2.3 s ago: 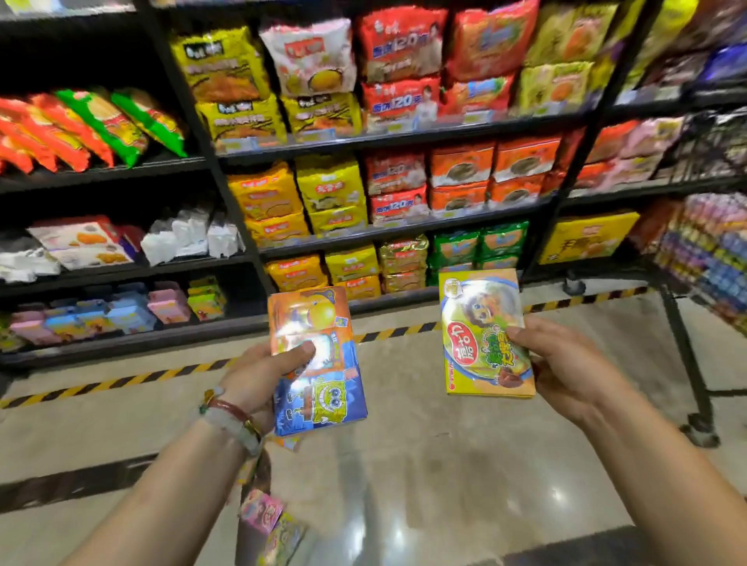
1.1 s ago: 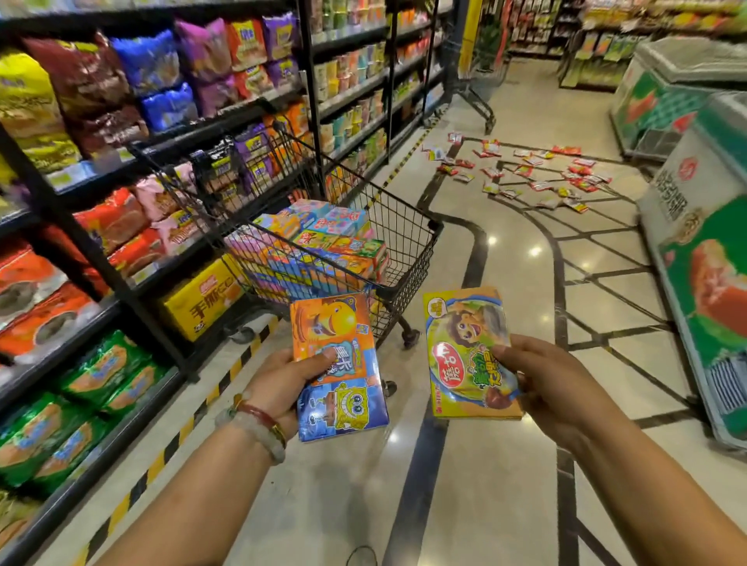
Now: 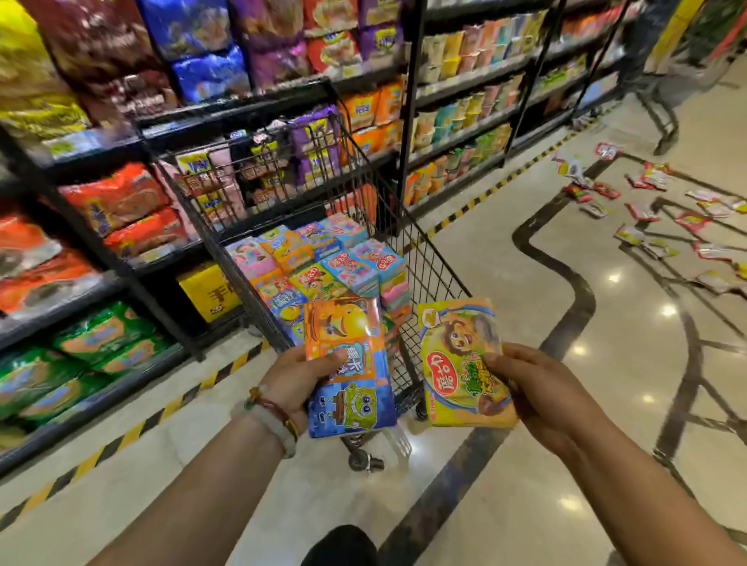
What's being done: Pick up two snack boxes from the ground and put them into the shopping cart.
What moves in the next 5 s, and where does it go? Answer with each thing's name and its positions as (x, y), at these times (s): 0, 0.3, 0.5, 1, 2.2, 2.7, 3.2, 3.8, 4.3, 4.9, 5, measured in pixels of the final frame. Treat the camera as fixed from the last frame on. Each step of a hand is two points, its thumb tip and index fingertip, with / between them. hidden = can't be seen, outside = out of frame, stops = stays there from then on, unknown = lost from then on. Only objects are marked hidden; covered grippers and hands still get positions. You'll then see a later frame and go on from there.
orange and blue SpongeBob snack box: (348, 368) (329, 318) (321, 296) (297, 287) (276, 294) (282, 293) (282, 293) (282, 293) hidden hidden hidden
yellow chocolate mushroom snack box: (466, 363) (433, 305) (417, 287) (350, 274) (310, 279) (316, 276) (316, 276) (316, 276) hidden hidden hidden
left hand: (346, 354)/(349, 348) (325, 300)/(328, 302) (315, 276)/(317, 277) (290, 264)/(264, 264) (298, 283)/(277, 269) (192, 199)/(157, 178) outside outside unknown
right hand: (483, 355)/(468, 351) (444, 288)/(434, 288) (424, 267)/(417, 266) (355, 252)/(357, 254) (307, 271)/(293, 259) (267, 180)/(257, 149) (215, 171)/(193, 131) (167, 277)/(106, 208) unknown

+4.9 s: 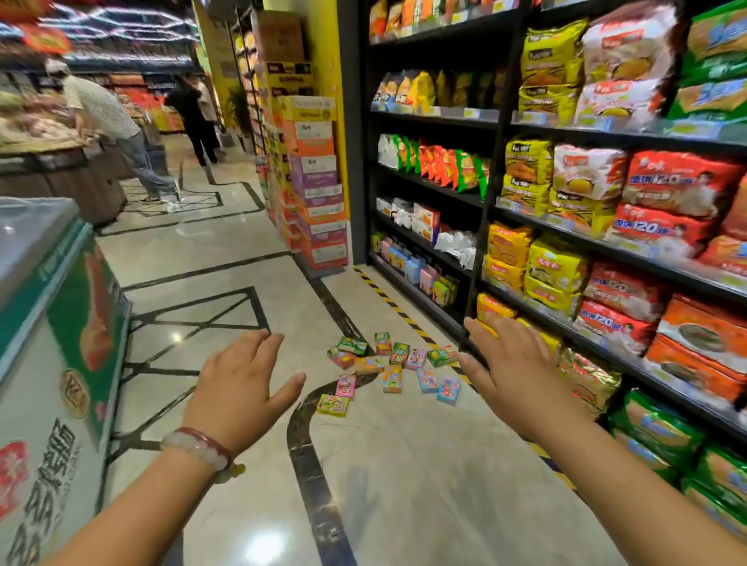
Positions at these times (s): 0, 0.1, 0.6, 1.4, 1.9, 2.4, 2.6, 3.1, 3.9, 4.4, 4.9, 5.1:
yellow chocolate mushroom snack box: (333, 405) (333, 405) (333, 405) (333, 405) (333, 405) (333, 405) (333, 405) (335, 406) (319, 305) (328, 251) (378, 247) (405, 271)
pink chocolate mushroom snack box: (345, 386) (345, 386) (345, 386) (345, 386) (345, 386) (345, 386) (345, 386) (354, 385) (356, 294) (372, 247) (429, 273) (457, 314)
left hand: (304, 366)/(279, 334) (311, 345)/(285, 324) (317, 281)/(292, 271) (307, 243)/(294, 240) (313, 284)/(302, 283) (327, 403)/(325, 394) (328, 411)/(328, 402) (330, 403)/(333, 395) (319, 300)/(315, 312) (329, 253)/(330, 253) (377, 243)/(382, 248) (402, 267)/(411, 275)
right hand: (460, 342)/(462, 304) (441, 313)/(446, 283) (399, 246)/(399, 231) (355, 232)/(357, 230) (346, 270)/(347, 272) (353, 389)/(343, 383) (348, 388)/(335, 384) (350, 388)/(347, 379) (354, 285)/(359, 295) (378, 242)/(377, 242) (439, 264)/(439, 269) (469, 302)/(471, 309)

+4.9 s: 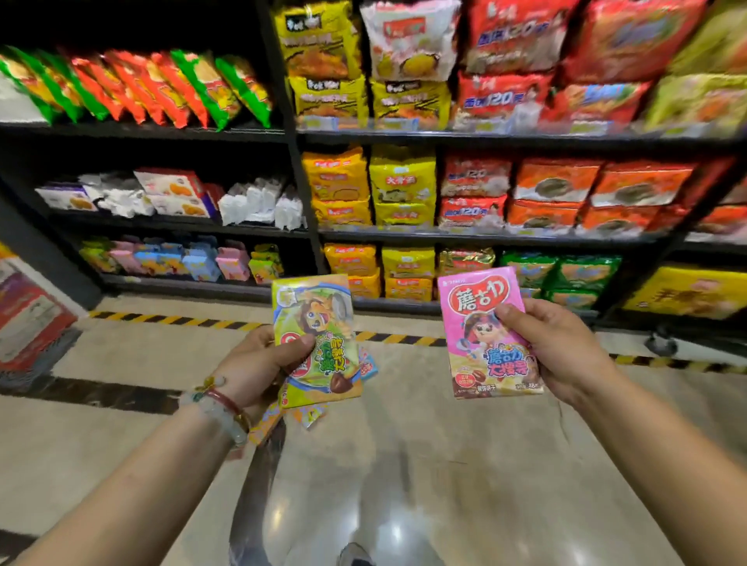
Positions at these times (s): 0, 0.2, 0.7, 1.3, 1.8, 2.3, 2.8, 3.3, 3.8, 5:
yellow chocolate mushroom snack box: (316, 340) (480, 374) outside outside outside outside outside outside outside outside
pink chocolate mushroom snack box: (489, 333) (711, 408) outside outside hidden outside outside outside outside outside
left hand: (314, 338)/(316, 334) (485, 376)/(470, 362) outside outside outside outside outside outside outside outside
right hand: (494, 306)/(486, 310) (715, 373)/(690, 372) outside outside unknown

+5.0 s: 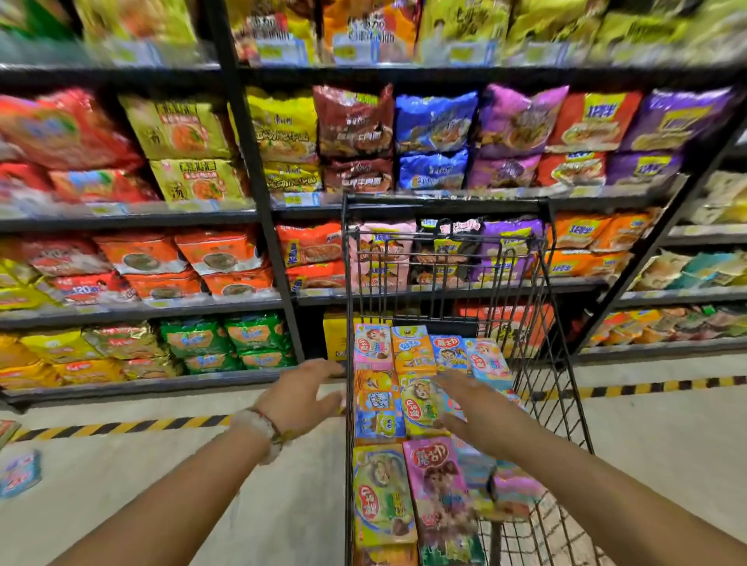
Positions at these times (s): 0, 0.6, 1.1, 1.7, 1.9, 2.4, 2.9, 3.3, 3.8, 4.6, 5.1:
left hand: (349, 384)/(351, 354) (172, 346)/(171, 259) (25, 511)/outside unknown
right hand: (437, 407)/(427, 364) (395, 298)/(409, 229) (397, 374)/(422, 302) outside/(38, 407) outside unknown

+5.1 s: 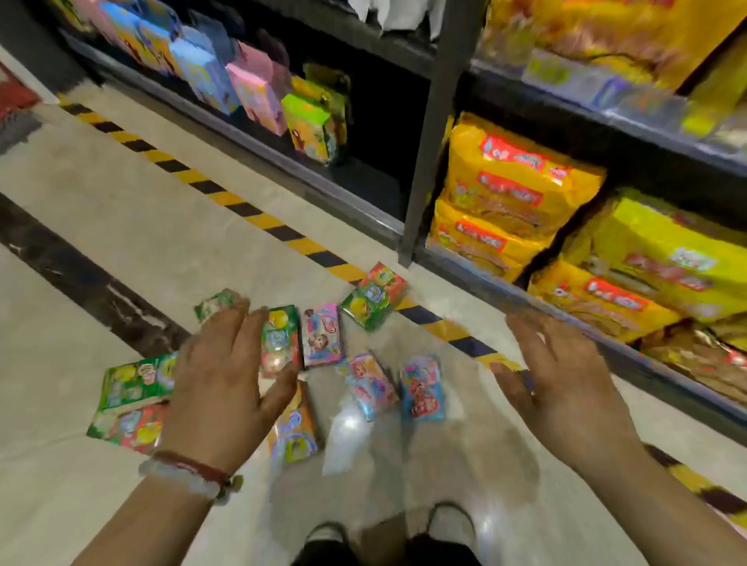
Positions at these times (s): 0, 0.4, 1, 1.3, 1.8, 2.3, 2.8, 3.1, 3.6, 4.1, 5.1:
light blue swirl-pattern snack box: (370, 384) (370, 384) (372, 395) (357, 371) (237, 364) hidden hidden hidden hidden hidden hidden
light blue snack box: (423, 389) (423, 389) (418, 386) (430, 367) (535, 353) hidden hidden hidden hidden hidden hidden
left hand: (296, 359)/(266, 315) (345, 413)/(360, 357) (360, 385)/(379, 365) (356, 379)/(361, 351) (258, 343)/(242, 328) unknown
right hand: (492, 355)/(507, 324) (419, 384)/(437, 379) (416, 378)/(423, 379) (435, 368)/(431, 363) (581, 333)/(577, 313) unknown

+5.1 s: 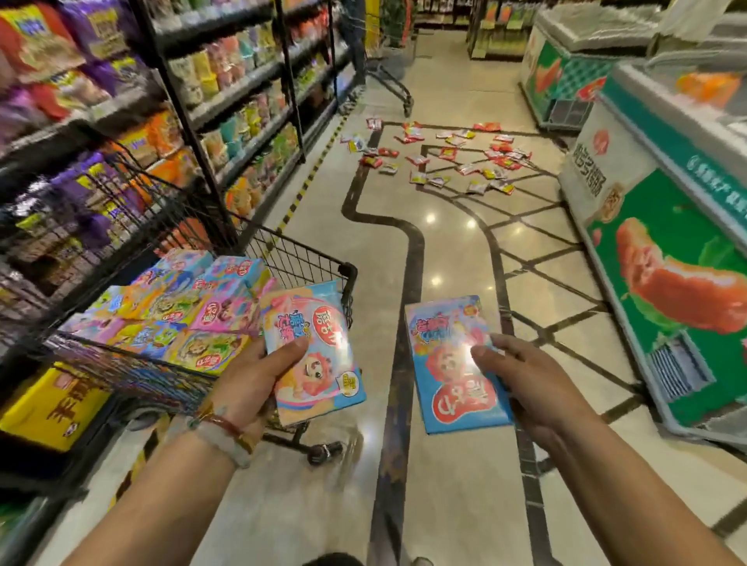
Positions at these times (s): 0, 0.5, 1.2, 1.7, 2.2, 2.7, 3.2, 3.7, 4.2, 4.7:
light blue swirl-pattern snack box: (312, 351) (259, 302) (162, 241) (157, 265) (144, 267) (141, 249) (152, 260) (152, 260) (152, 260) hidden
light blue snack box: (458, 364) (370, 279) (246, 236) (194, 259) (173, 254) (166, 238) (178, 243) (178, 243) (178, 243) hidden
left hand: (306, 342)/(313, 335) (251, 292)/(256, 291) (153, 236)/(144, 242) (147, 257)/(118, 273) (157, 259)/(140, 264) (129, 249)/(109, 249) (6, 171)/outside outside outside unknown
right hand: (470, 346)/(467, 338) (366, 249)/(364, 253) (242, 213)/(241, 222) (191, 234)/(191, 237) (169, 248)/(161, 252) (152, 231)/(136, 222) (105, 140)/(74, 116) (108, 166)/(53, 145) (195, 216)/(99, 230) unknown

